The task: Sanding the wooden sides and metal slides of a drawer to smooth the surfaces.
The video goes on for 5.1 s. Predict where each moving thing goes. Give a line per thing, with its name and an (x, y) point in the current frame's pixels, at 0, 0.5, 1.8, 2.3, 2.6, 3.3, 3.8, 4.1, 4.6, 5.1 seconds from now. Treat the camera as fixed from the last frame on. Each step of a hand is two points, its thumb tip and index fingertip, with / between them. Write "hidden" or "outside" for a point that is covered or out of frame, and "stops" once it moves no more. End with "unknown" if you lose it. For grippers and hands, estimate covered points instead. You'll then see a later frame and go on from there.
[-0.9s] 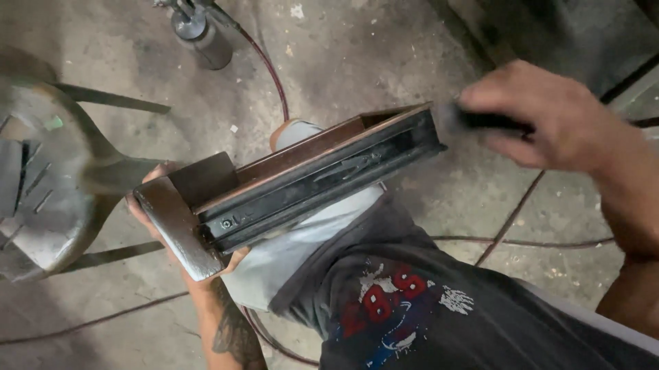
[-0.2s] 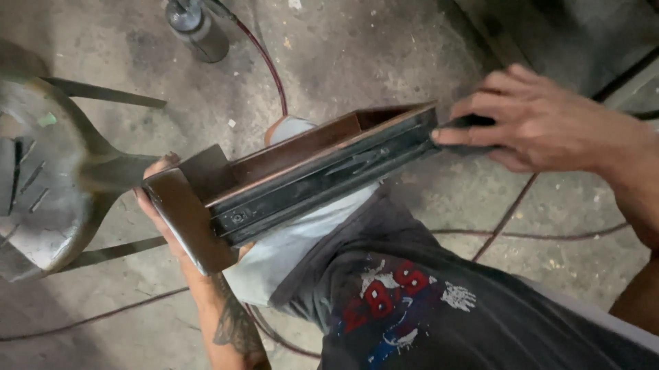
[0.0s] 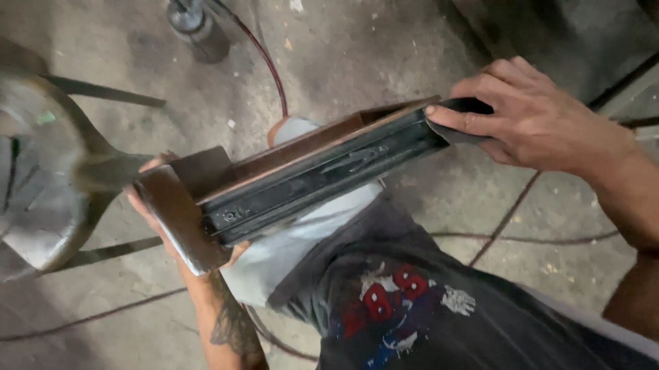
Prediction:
brown wooden drawer with metal slides: (295, 180) (294, 178) (317, 188) (286, 203) (266, 202) (290, 163) (285, 157) (294, 141) (289, 132) (288, 110)
dark gray sandpaper piece: (460, 118) (469, 135) (461, 134) (325, 201) (268, 226) (324, 114) (323, 113) (322, 105) (329, 70) (326, 34)
left hand: (145, 183)/(169, 167) (130, 181)/(173, 156) (179, 195)/(192, 172) (270, 259)/(201, 182) (266, 257)/(175, 202) (207, 199)/(139, 168) (180, 205)/(130, 196) (225, 176)/(190, 177) (283, 159)/(218, 158) (243, 143)/(211, 135)
right hand: (480, 134)/(435, 117) (496, 139)/(436, 134) (445, 150)/(448, 136) (345, 195)/(320, 186) (282, 207)/(261, 204) (321, 135)/(296, 95) (324, 138)/(295, 106) (317, 127)/(299, 99) (322, 87)/(325, 81) (318, 48)/(339, 55)

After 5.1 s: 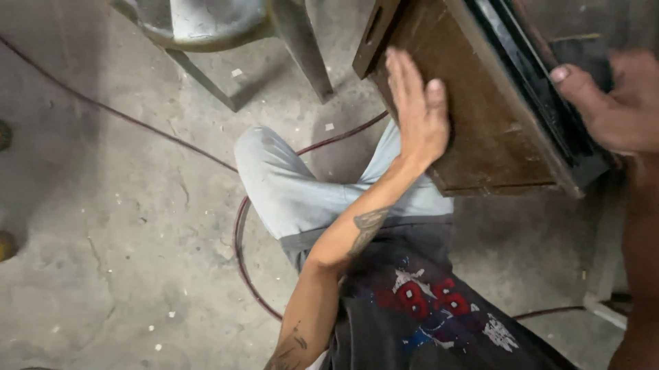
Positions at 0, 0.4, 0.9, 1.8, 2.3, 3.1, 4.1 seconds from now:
brown wooden drawer with metal slides: (484, 92) (477, 77) (490, 77) (455, 92) (447, 94) (434, 112) (429, 98)
dark gray sandpaper piece: (582, 60) (610, 64) (632, 60) (577, 104) (443, 131) (479, 120) (471, 137)
left hand: (434, 86)/(402, 55) (504, 133)/(493, 82) (516, 168)/(527, 131) (395, 99)/(371, 79) (379, 101)/(348, 89) (350, 112)/(337, 98) (367, 87)/(363, 80)
right hand: (561, 65)/(567, 86) (587, 72)/(597, 91) (607, 70)/(609, 78) (599, 73)/(599, 46) (415, 125)/(405, 96) (445, 135)/(486, 92) (478, 133)/(485, 117)

